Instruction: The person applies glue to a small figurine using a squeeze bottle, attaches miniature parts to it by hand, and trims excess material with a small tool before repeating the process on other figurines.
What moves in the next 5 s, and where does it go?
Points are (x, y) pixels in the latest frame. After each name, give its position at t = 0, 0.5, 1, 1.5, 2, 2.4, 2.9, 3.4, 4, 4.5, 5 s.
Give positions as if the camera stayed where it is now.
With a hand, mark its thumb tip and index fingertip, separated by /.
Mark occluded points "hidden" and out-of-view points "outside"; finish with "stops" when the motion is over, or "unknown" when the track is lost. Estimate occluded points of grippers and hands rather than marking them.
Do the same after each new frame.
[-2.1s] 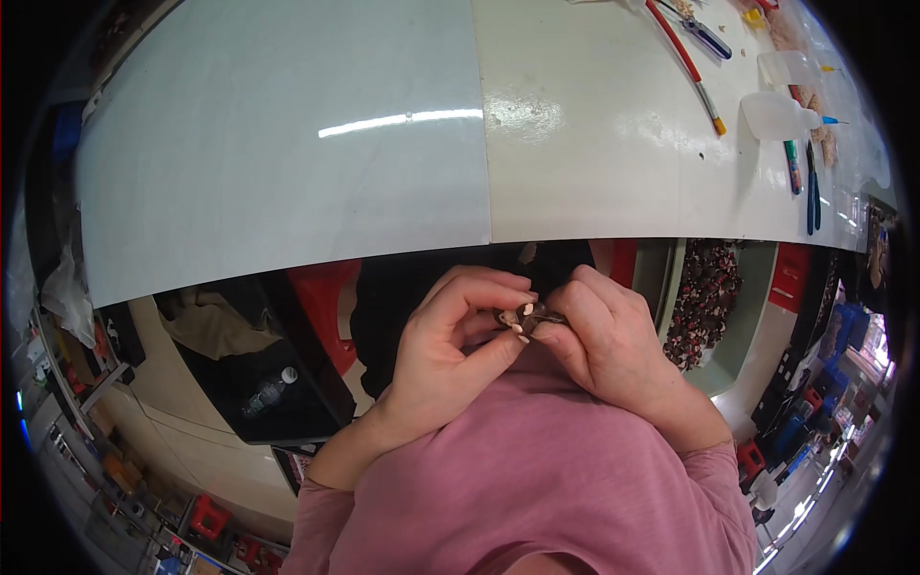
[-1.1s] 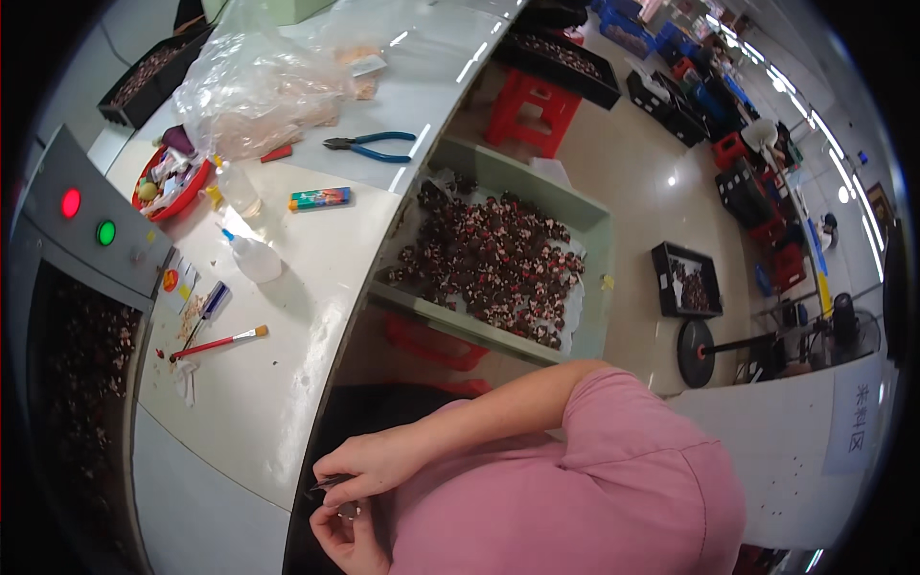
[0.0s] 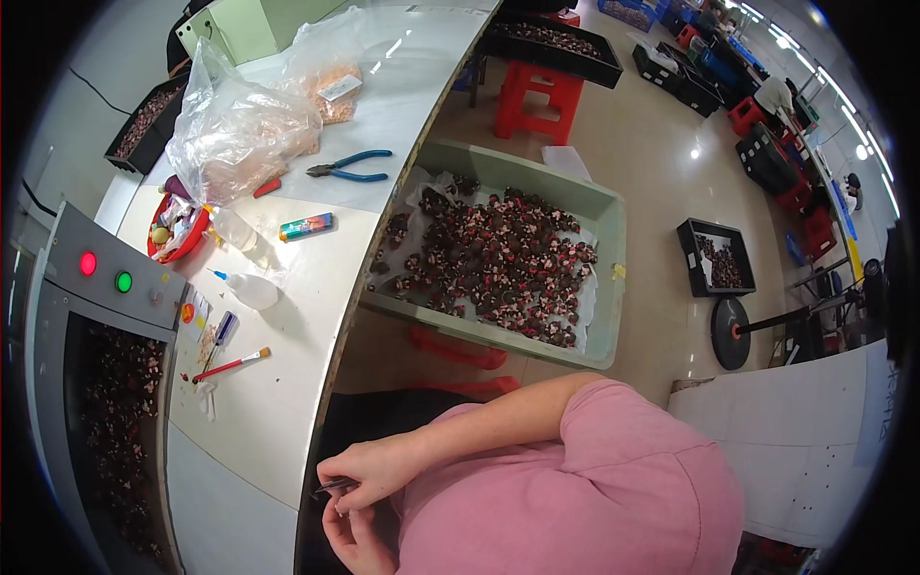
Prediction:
black utility knife: (335, 486) (329, 484) (320, 481) (320, 482) (324, 479) (328, 475) (323, 476) (330, 482) (321, 477) (328, 479) (322, 473)
left hand: (355, 509)/(339, 497) (333, 515)/(330, 504) (322, 519)/(337, 512) (322, 516)/(335, 509) (332, 517)/(335, 497) (334, 513)/(340, 502) (326, 507)/(337, 498) (327, 514)/(338, 505) (329, 514)/(336, 506) stops
right hand: (347, 509)/(345, 491) (337, 505)/(342, 496) (317, 497)/(325, 491) (317, 496)/(328, 492) (323, 492)/(330, 489) (330, 489)/(334, 488) (324, 488)/(331, 490) (335, 491)/(338, 491) (321, 489)/(324, 491) (330, 490)/(333, 494) (327, 483)/(323, 487)

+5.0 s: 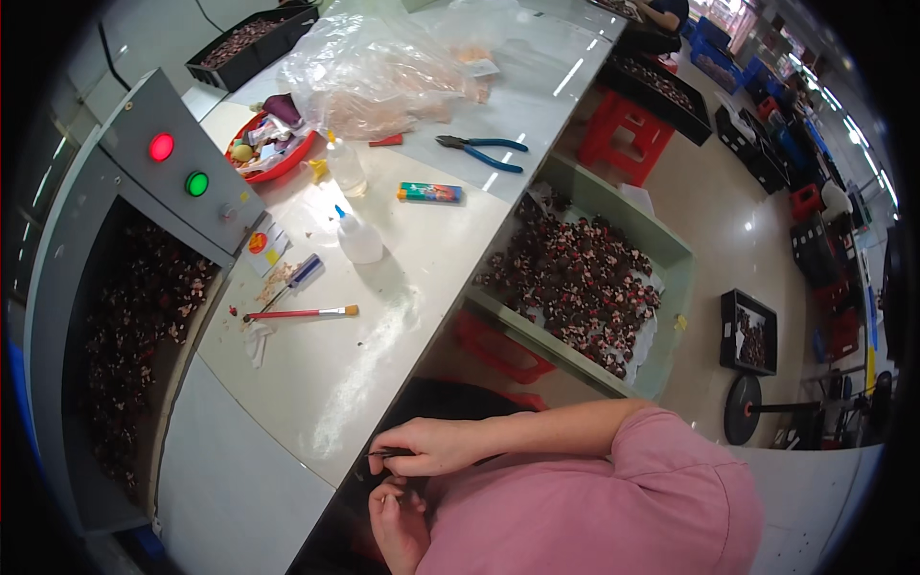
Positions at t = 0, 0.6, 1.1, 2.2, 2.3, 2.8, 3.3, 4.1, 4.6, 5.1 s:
black utility knife: (391, 453) (391, 455) (391, 454) (410, 446) (411, 445) (430, 477) (430, 484) stops
left hand: (391, 499)/(399, 490) (388, 499)/(400, 491) (379, 499)/(393, 494) (417, 502)/(402, 481) (427, 500)/(411, 476) (431, 505)/(406, 487) stops
right hand: (397, 465)/(386, 468) (392, 467)/(382, 471) (391, 468)/(381, 467) (412, 464)/(402, 452) (418, 456)/(410, 449) (433, 489)/(430, 478) stops

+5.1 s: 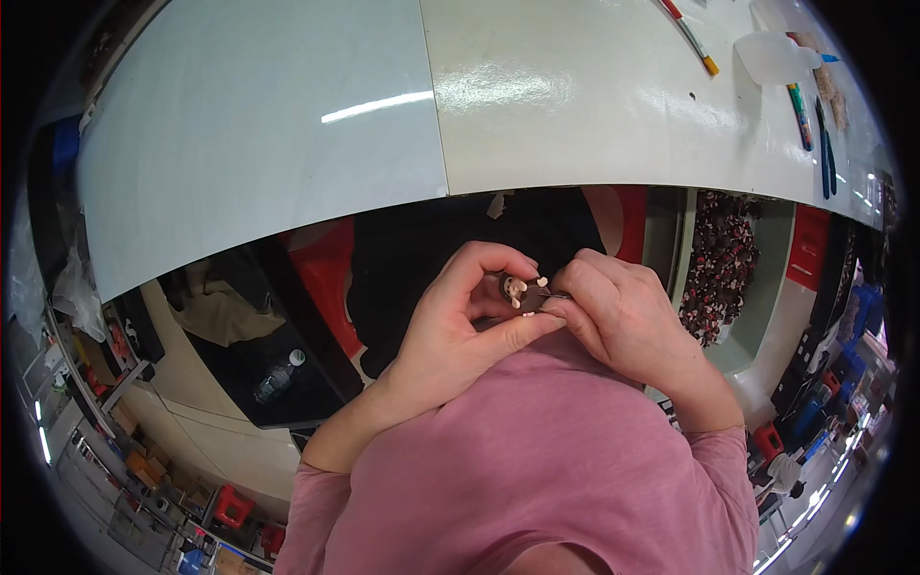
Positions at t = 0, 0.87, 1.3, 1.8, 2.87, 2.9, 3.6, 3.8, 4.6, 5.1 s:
small brown figurine with red bow: (525, 293) (525, 292) (526, 291) (526, 290) (523, 295) (523, 296) (518, 291) (526, 281) (530, 274) (531, 273)
black utility knife: (558, 295) (558, 292) (559, 291) (561, 293) (568, 298) (568, 298) (580, 292) (594, 283) (600, 278) (595, 269)
right hand: (552, 309)/(572, 292) (555, 306)/(573, 291) (558, 303)/(571, 292) (557, 303)/(573, 292) (560, 315)/(571, 295) (560, 316)/(571, 297) (542, 325)/(555, 277) (548, 316)/(563, 273) (546, 309)/(572, 270) (548, 296)/(564, 256)

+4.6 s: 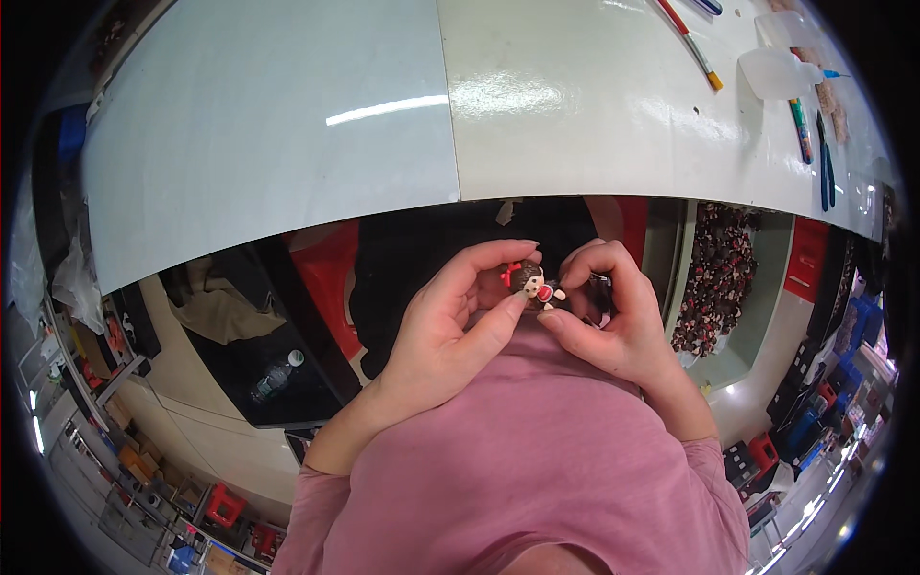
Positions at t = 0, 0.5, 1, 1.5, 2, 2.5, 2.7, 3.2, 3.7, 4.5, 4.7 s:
black utility knife: (601, 289) (597, 279) (593, 276) (588, 283) (588, 287) (588, 286) (586, 287) (583, 286) (652, 273) (752, 252) (774, 248)
left hand: (524, 303)/(531, 245) (528, 304)/(533, 254) (503, 271)/(514, 254) (494, 266)/(522, 253) (498, 257)/(520, 254) (495, 246)/(517, 264) (491, 246)/(513, 264) (492, 243)/(514, 265) (498, 249)/(513, 260) (571, 521)/(580, 504) unknown
right hand: (548, 318)/(574, 280) (549, 305)/(567, 266) (555, 300)/(561, 263) (549, 307)/(552, 269) (557, 302)/(553, 284) (556, 299)/(550, 285) (553, 302)/(548, 287) (552, 301)/(548, 287) (548, 300)/(550, 265) (773, 271)/(784, 256) (773, 268)/(782, 250)

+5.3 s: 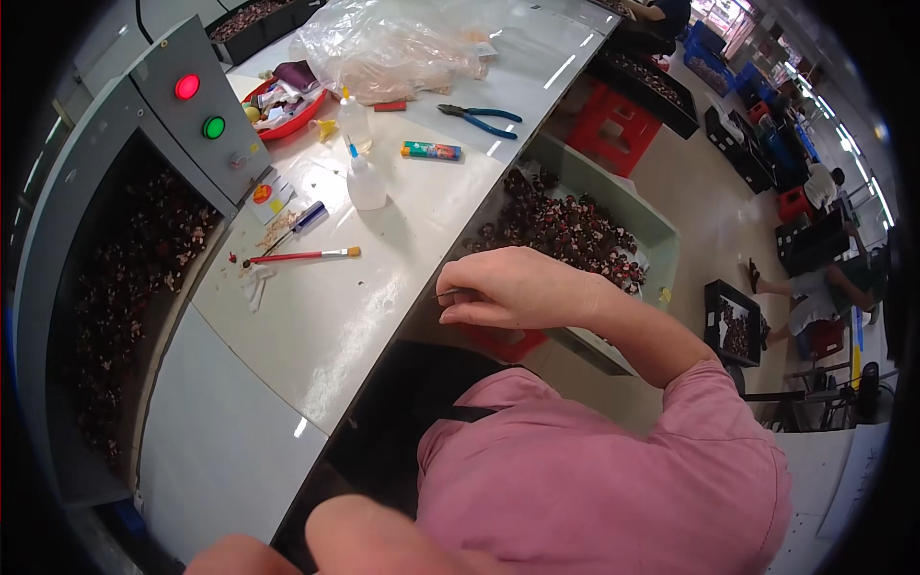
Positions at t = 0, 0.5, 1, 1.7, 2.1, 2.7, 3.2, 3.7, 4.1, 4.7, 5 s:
black utility knife: (451, 293) (463, 296) (484, 249) (412, 220) (417, 215) stops
small brown figurine with red bow: hidden hidden hidden hidden hidden hidden hidden hidden (158, 351) (382, 438) (393, 438)
left hand: outside/(234, 407) (148, 540)/(156, 395) (175, 433)/(195, 347) (261, 430)/(282, 408) (315, 410)/(347, 394) (278, 353)/(283, 350) (186, 251)/(179, 241) (128, 284)/(126, 276) (150, 356)/(142, 344) (386, 452)/(361, 429) (378, 452)/(375, 426)
right hand: (457, 319)/(460, 298) (452, 321)/(452, 302) (447, 278)/(449, 264) (381, 269)/(389, 242) (389, 262)/(390, 236) (342, 388)/(328, 385) (346, 378)/(328, 379) (340, 370)/(327, 374) (335, 387)/(320, 391) (414, 444)/(391, 418) (419, 446)/(404, 422)

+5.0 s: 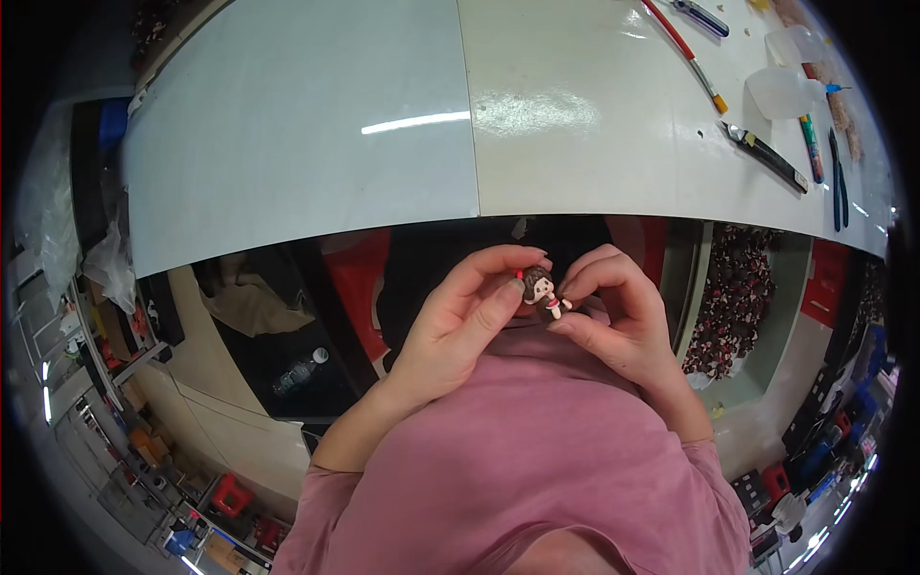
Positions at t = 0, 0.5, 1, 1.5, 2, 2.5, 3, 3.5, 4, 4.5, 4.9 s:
small brown figurine with red bow: (542, 290) (543, 284) (543, 288) (549, 293) (549, 285) (548, 280) (547, 277) (548, 278) (544, 282) (541, 286) (569, 268)
left hand: (510, 288)/(536, 252) (515, 282)/(541, 249) (524, 290)/(545, 261) (531, 291)/(551, 263) (536, 304)/(548, 252) (539, 308)/(538, 239) (538, 305)/(539, 238) (541, 306)/(541, 236) (552, 309)/(555, 234) (541, 312)/(546, 243) (570, 299)/(575, 236)
right hand: (555, 328)/(575, 290) (555, 313)/(570, 284) (554, 311)/(563, 287) (558, 315)/(572, 293) (554, 317)/(575, 276) (555, 317)/(574, 275) (553, 316)/(574, 272) (551, 317)/(572, 276) (553, 314)/(571, 283) (544, 318)/(559, 292) (578, 313)/(594, 287)

